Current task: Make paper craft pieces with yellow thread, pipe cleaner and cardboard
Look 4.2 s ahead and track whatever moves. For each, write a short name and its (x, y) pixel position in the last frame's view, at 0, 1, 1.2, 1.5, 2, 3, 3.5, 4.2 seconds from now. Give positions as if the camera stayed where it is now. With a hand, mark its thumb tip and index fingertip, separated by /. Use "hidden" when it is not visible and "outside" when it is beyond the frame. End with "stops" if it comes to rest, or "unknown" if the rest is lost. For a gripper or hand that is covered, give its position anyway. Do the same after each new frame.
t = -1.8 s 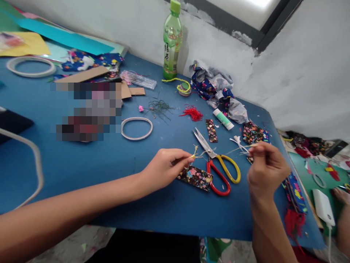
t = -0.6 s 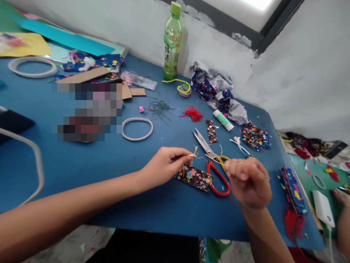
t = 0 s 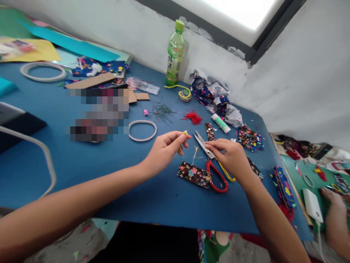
frayed yellow thread bundle: (186, 134) (200, 163) (199, 164) (198, 162) (199, 162) (201, 165) (207, 167) (258, 152)
left hand: (188, 136)/(191, 140) (200, 163)/(198, 174) (200, 164)/(195, 175) (199, 163)/(197, 170) (198, 165)/(199, 169) (197, 161)/(193, 169) (197, 164)/(196, 171) (185, 146)/(184, 150)
right hand: (206, 146)/(203, 146) (202, 161)/(201, 160) (206, 159)/(206, 157) (211, 155)/(210, 153) (203, 162)/(202, 157) (207, 170)/(211, 179) (216, 166)/(223, 175) (269, 149)/(272, 161)

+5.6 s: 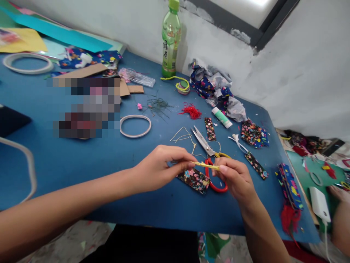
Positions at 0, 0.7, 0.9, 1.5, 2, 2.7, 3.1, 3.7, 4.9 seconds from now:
frayed yellow thread bundle: (207, 166) (195, 137) (184, 121) (173, 101) (199, 152) (202, 143) (194, 139) (200, 159) (199, 169)
left hand: (193, 163)/(197, 167) (186, 141)/(186, 148) (178, 125)/(179, 131) (164, 105)/(170, 113) (189, 149)/(192, 152) (188, 145)/(189, 149) (187, 140)/(188, 142) (186, 156)/(196, 151) (192, 165)/(196, 169)
right hand: (219, 165)/(221, 180) (279, 146)/(279, 162) (254, 140)/(252, 154) (190, 126)/(185, 117) (195, 157)/(191, 146) (231, 141)/(225, 145) (239, 136)/(234, 141) (200, 165)/(195, 165) (204, 167)/(199, 164)

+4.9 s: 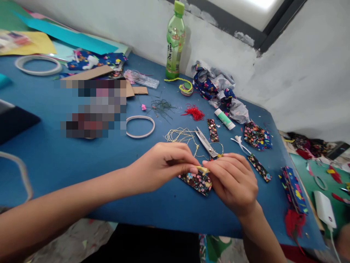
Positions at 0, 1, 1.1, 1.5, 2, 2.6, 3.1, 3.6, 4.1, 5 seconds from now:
frayed yellow thread bundle: (203, 170) (200, 157) (201, 158) (200, 158) (196, 158) (194, 160) (195, 159) (195, 161) (196, 159) (198, 165)
left hand: (197, 167)/(201, 171) (196, 159)/(199, 163) (196, 161)/(200, 165) (195, 162)/(199, 165) (193, 163)/(198, 164) (193, 164)/(198, 166) (193, 164)/(198, 166) (193, 165)/(199, 168) (193, 163)/(198, 167) (195, 168)/(198, 170)
right hand: (208, 169)/(203, 166) (204, 169)/(200, 168) (202, 167)/(199, 167) (204, 166)/(201, 166) (201, 164)/(197, 163) (198, 164)/(195, 164) (199, 165)/(194, 163) (199, 164)/(196, 165) (199, 166)/(196, 164) (204, 164)/(201, 169)

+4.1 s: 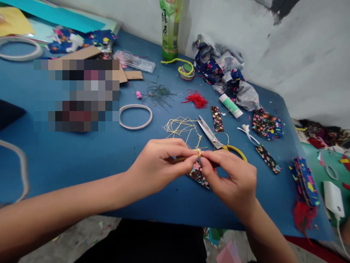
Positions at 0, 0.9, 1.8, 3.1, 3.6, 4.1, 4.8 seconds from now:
frayed yellow thread bundle: (199, 153) (201, 159) (200, 156) (224, 137) (198, 154) (200, 153) (200, 150)
left hand: (196, 157)/(201, 161) (198, 162)/(202, 165) (198, 160)/(201, 162) (176, 128)/(184, 126) (202, 163)/(198, 163) (197, 159)/(201, 165) (197, 153)/(201, 159)
right hand: (202, 160)/(198, 158) (208, 158)/(204, 164) (207, 158)/(206, 162) (239, 134)/(236, 136) (204, 157)/(202, 159) (208, 154)/(207, 162) (211, 152)/(207, 149)

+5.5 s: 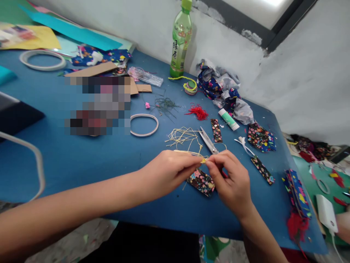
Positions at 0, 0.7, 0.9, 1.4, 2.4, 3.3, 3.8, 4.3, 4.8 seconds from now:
frayed yellow thread bundle: (203, 161) (201, 157) (202, 158) (204, 170) hidden (202, 153) (201, 169) (205, 164) (208, 162)
left hand: (200, 165)/(207, 167) (199, 160)/(205, 165) (201, 161)/(202, 170) (202, 171)/(199, 183) (200, 168)/(204, 168) (196, 153)/(197, 155) (201, 158)/(199, 164) (190, 125)/(189, 128) (198, 148)/(194, 147)
right hand: (208, 162)/(205, 164) (223, 154)/(221, 153) (216, 161)/(213, 153) (208, 168)/(204, 172) (205, 172)/(200, 175) (256, 138)/(249, 152) (196, 172)/(197, 185) (199, 167)/(196, 178) (202, 164)/(198, 173)

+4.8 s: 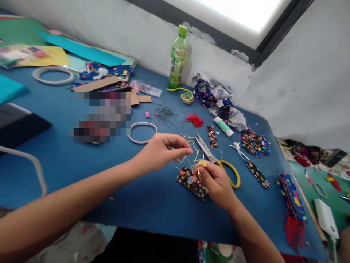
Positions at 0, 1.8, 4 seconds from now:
frayed yellow thread bundle: (202, 165) (187, 175) (214, 163)
left hand: (193, 152)/(189, 152) (101, 222)/(114, 215) (170, 145)/(182, 142)
right hand: (197, 167)/(193, 176) (182, 181)/(187, 191) (213, 168)/(207, 174)

